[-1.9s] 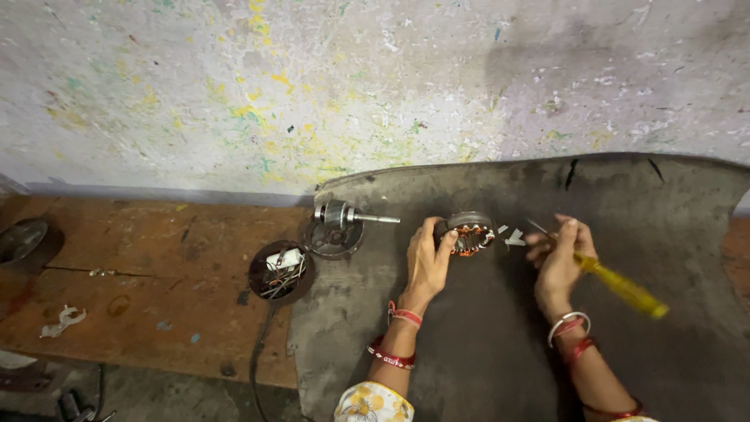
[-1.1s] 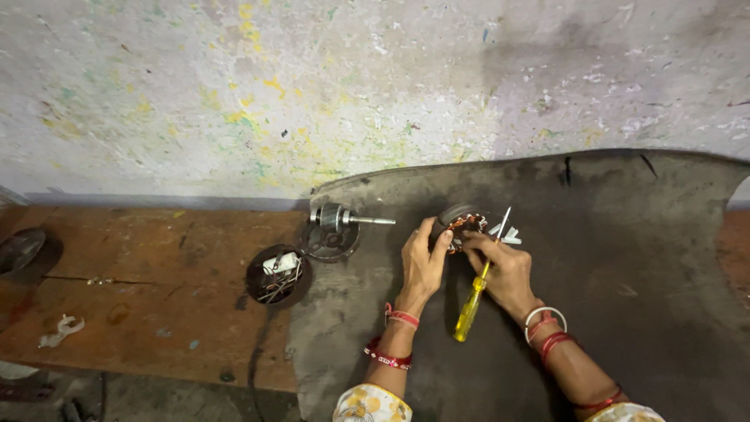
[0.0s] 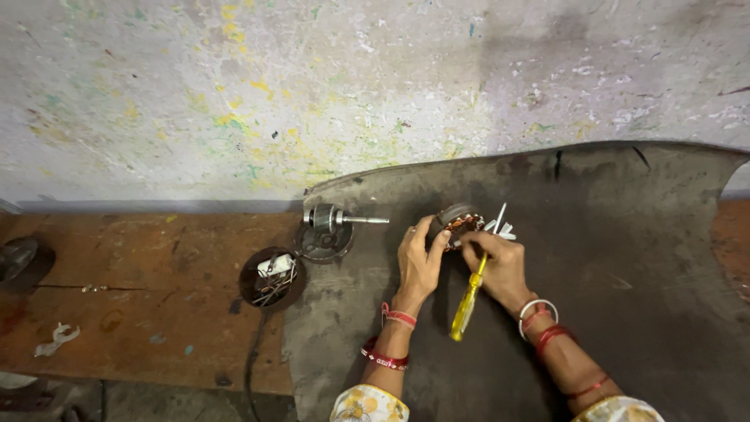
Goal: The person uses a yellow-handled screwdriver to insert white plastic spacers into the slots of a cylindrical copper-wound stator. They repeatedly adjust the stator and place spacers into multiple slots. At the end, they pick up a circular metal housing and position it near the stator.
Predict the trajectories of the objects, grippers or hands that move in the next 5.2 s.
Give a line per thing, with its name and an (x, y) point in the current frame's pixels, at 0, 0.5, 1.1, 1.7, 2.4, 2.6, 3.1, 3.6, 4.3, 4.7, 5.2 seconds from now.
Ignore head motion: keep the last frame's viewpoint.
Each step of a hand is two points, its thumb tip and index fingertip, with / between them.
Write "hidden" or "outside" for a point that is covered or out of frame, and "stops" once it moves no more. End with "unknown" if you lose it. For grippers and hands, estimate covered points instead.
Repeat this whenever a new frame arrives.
yellow-handled screwdriver: (476, 281) (515, 263) (504, 272) (478, 295) (496, 265) (499, 262) (502, 267) (566, 254) (517, 277) (502, 284) (491, 295)
left hand: (445, 231)/(437, 217) (434, 225)/(426, 213) (436, 226)/(427, 212) (436, 226)/(436, 225) (450, 236)/(418, 191) (446, 222)/(437, 196) (435, 222)/(425, 202) (443, 227)/(435, 209) (445, 227)/(437, 207) (442, 228)/(430, 208) (436, 224)/(427, 202)
right hand: (467, 245)/(466, 236) (511, 222)/(516, 212) (488, 231)/(493, 218) (448, 267)/(462, 242) (483, 228)/(491, 203) (488, 226)/(493, 203) (501, 220)/(505, 200) (508, 227)/(504, 245) (476, 247)/(479, 243) (470, 255)/(481, 256) (463, 263)/(476, 260)

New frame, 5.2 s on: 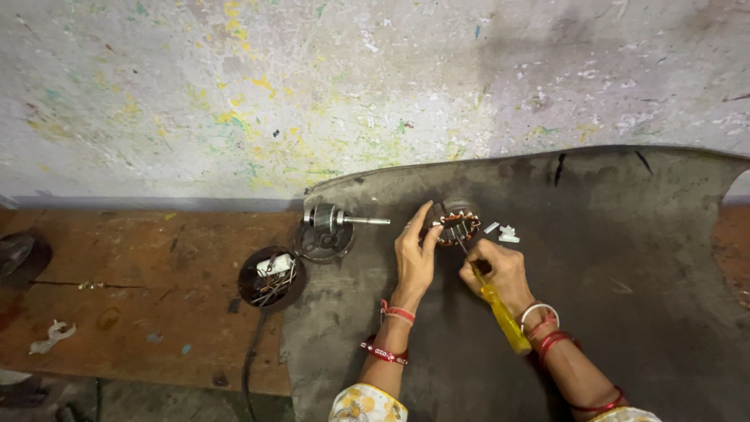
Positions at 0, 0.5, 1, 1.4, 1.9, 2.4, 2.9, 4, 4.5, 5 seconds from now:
yellow-handled screwdriver: (492, 298) (495, 298) (487, 302) (490, 296) (495, 299) (494, 301) (494, 301) (491, 299) (557, 277) (532, 277)
right hand: (464, 265)/(478, 262) (467, 264)/(479, 264) (462, 272)/(475, 270) (463, 262)/(475, 262) (466, 264)/(479, 264) (466, 263)/(479, 266) (465, 264)/(477, 266) (465, 266)/(477, 266) (513, 244)/(515, 252) (490, 246)/(497, 251)

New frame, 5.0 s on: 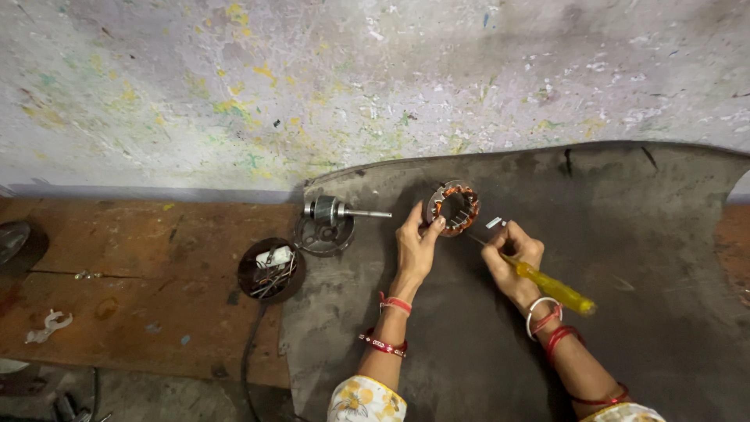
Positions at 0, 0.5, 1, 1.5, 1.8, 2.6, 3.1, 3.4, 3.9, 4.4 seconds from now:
yellow-handled screwdriver: (533, 274) (506, 281) (500, 287) (495, 289) (490, 290) (518, 279) (507, 284) stops
right hand: (492, 242)/(499, 247) (475, 250)/(485, 250) (470, 253)/(478, 251) (467, 257)/(476, 255) (467, 262)/(474, 258) (479, 243)/(487, 244) (472, 251)/(480, 249) (473, 251)/(479, 249) (471, 250)/(479, 248) (476, 246)/(482, 248)

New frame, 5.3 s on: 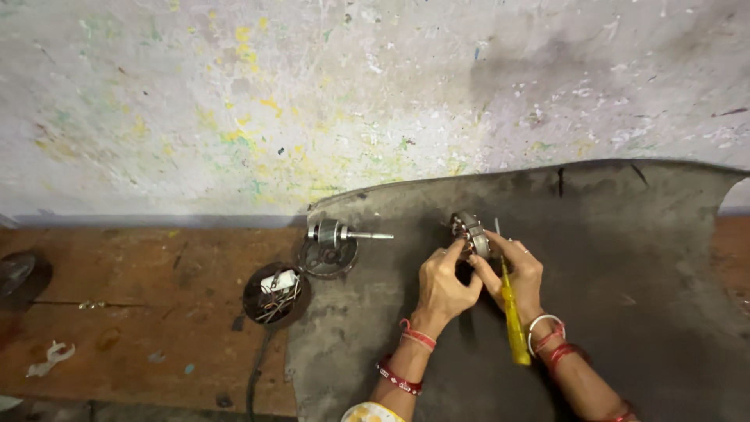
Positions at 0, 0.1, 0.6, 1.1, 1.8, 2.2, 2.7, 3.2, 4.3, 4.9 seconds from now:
yellow-handled screwdriver: (509, 298) (511, 297) (534, 306) (515, 277) (555, 251) (555, 251) (555, 251) (555, 251) (556, 227) (579, 275)
left hand: (474, 268)/(464, 241) (464, 265)/(460, 241) (452, 240)/(449, 215) (454, 240)/(447, 217) (461, 244)/(447, 220) (466, 250)/(452, 223) (465, 250)/(450, 226) (452, 242)/(442, 224) (463, 249)/(452, 221) (447, 235)/(437, 212)
right hand: (473, 256)/(487, 230) (479, 254)/(488, 228) (505, 243)/(507, 221) (524, 247)/(518, 230) (475, 257)/(487, 253) (475, 255)/(486, 254) (493, 253)/(496, 252) (534, 242)/(529, 231) (554, 229)/(559, 215) (557, 244)/(569, 254)

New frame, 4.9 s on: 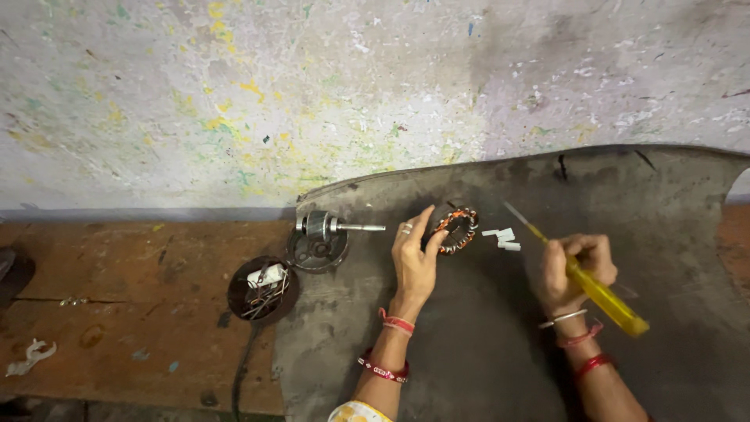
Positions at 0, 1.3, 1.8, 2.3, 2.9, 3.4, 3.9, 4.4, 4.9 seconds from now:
yellow-handled screwdriver: (578, 272) (528, 270) (568, 257) (527, 232) stops
left hand: (442, 230)/(431, 206) (446, 237)/(435, 202) (433, 227)/(419, 206) (436, 236)/(418, 200) (451, 251)/(426, 200) (457, 243)/(443, 211) (449, 255)/(435, 204) (451, 256)/(438, 230) (446, 241)/(432, 209)
right hand: (557, 237)/(569, 247) (512, 260)/(518, 261) (556, 230)/(549, 235) (549, 247)/(540, 221) (484, 246)/(489, 234) (488, 249)/(481, 239) (476, 252)/(476, 246) (465, 265)/(465, 257) (495, 251)/(494, 253)

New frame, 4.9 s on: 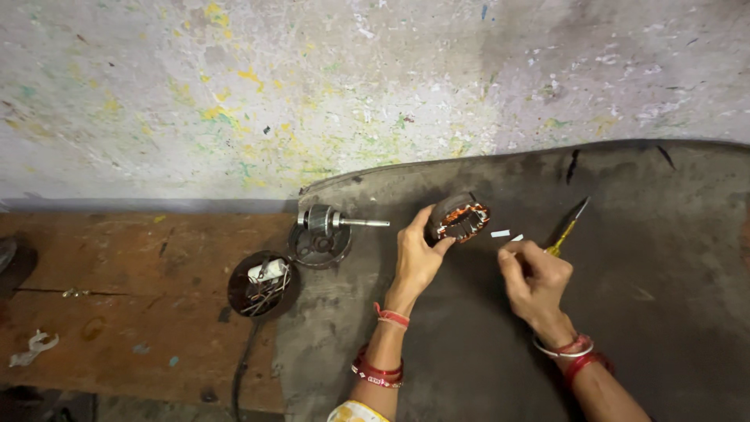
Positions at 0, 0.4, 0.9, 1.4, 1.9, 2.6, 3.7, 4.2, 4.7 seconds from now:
white plastic spacer: hidden hidden hidden hidden hidden hidden (513, 245) (476, 272) (464, 256)
left hand: (455, 237)/(441, 204) (455, 238)/(444, 205) (453, 234)/(443, 200) (453, 247)/(441, 209) (453, 237)/(447, 210) (450, 237)/(444, 208) (513, 300)/(510, 253) (472, 271)/(478, 284) (457, 254)/(463, 261)
right hand: (507, 249)/(506, 250) (574, 247)/(563, 254) (549, 247)/(564, 225) (467, 264)/(469, 240) (472, 252)/(477, 234) (488, 242)/(494, 239) (536, 231)/(529, 243) (576, 215)/(574, 211) (471, 262)/(470, 245)

